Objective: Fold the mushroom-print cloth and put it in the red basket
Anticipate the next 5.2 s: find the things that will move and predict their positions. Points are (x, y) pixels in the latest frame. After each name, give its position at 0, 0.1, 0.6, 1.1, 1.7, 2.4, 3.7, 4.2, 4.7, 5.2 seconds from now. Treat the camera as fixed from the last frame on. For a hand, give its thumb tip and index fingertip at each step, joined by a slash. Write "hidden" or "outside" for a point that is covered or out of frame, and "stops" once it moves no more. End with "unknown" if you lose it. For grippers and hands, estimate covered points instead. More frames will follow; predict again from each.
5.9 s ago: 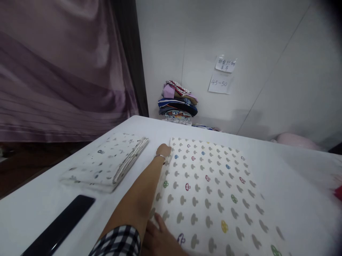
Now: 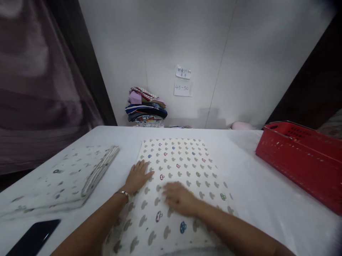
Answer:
left hand: (152, 172)/(148, 163) (150, 174)/(145, 165) (151, 174)/(147, 165) (151, 175)/(147, 165) (150, 175)/(146, 166) (150, 175)/(146, 166) (141, 201)/(138, 187) (120, 228)/(122, 216) outside outside/(161, 249)
right hand: (166, 201)/(161, 195) (187, 180)/(186, 172) (190, 163)/(193, 156) (171, 145)/(174, 141) (148, 149)/(151, 143) (176, 148)/(178, 142) (201, 185)/(200, 177) (229, 230)/(221, 212) outside/(194, 248) (200, 245)/(196, 246)

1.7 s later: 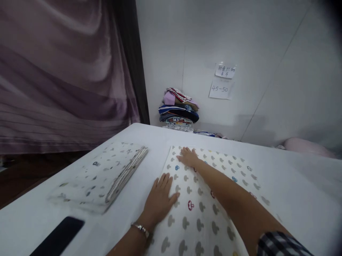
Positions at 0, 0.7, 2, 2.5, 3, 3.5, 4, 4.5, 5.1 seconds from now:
left hand: (177, 194)/(173, 178) (176, 193)/(173, 178) (163, 231)/(162, 207) outside/(140, 248) outside outside outside outside outside
right hand: (176, 156)/(180, 149) (210, 162)/(212, 155) (255, 246)/(249, 223) outside outside outside outside outside outside

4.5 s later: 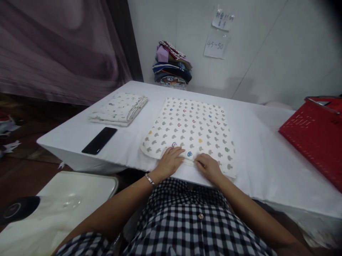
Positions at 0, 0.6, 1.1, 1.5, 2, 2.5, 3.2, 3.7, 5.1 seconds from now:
left hand: (182, 161)/(184, 160) (181, 161)/(182, 163) (183, 160)/(183, 161) (183, 161)/(183, 162) (182, 163)/(182, 165) (183, 161)/(183, 161) (172, 162)/(171, 158) (143, 146)/(142, 143) (140, 142)/(137, 147)
right hand: (197, 162)/(194, 163) (192, 166)/(190, 163) (193, 162)/(191, 163) (191, 162)/(189, 162) (191, 162)/(190, 162) (188, 165)/(189, 163) (189, 163)/(188, 161) (190, 164)/(186, 161) (188, 165)/(185, 164)

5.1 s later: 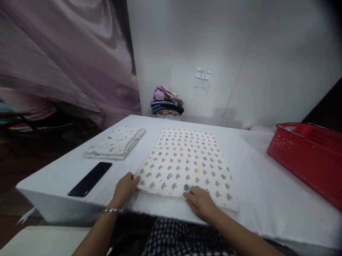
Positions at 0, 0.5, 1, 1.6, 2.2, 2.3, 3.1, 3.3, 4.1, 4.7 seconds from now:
left hand: (138, 176)/(134, 181) (141, 175)/(135, 181) (143, 176)/(136, 181) (142, 176)/(135, 181) (141, 175)/(135, 182) (140, 175)/(134, 182) (138, 179)/(134, 184) (138, 180)/(133, 185) (150, 155)/(148, 159) (154, 148)/(154, 150)
right hand: (188, 200)/(185, 199) (232, 207)/(226, 202) (238, 203)/(245, 217) (234, 205)/(243, 216) (230, 204)/(240, 210) (231, 203)/(241, 209) (196, 191)/(192, 187) (162, 186)/(157, 177) (143, 187)/(143, 174) (143, 187)/(143, 175)

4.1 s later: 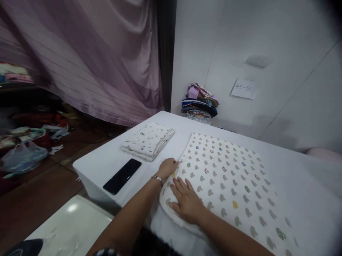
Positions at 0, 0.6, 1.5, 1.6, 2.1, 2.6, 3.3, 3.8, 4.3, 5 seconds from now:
left hand: (178, 163)/(176, 166) (183, 155)/(183, 157) (183, 156)/(182, 156) (182, 155)/(182, 156) (181, 155)/(182, 157) (181, 157)/(180, 154) (181, 158)/(181, 155) stops
right hand: (170, 205)/(170, 186) (170, 205)/(170, 186) (170, 205)/(169, 187) (171, 205)/(169, 187) (170, 205)/(170, 186) (170, 206)/(169, 186) (193, 140)/(188, 139) (192, 141)/(191, 143) stops

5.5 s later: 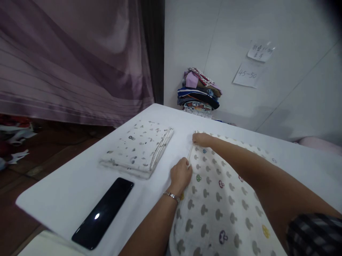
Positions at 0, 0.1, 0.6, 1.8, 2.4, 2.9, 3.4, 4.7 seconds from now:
white mushroom-print cloth: (242, 195) (242, 195) (242, 195) (243, 192) (242, 192) (242, 192) (242, 192) (245, 205)
right hand: (195, 143)/(195, 145) (196, 143)/(195, 145) (196, 143)/(195, 144) (198, 135)/(196, 137) (196, 134)/(194, 135) unknown

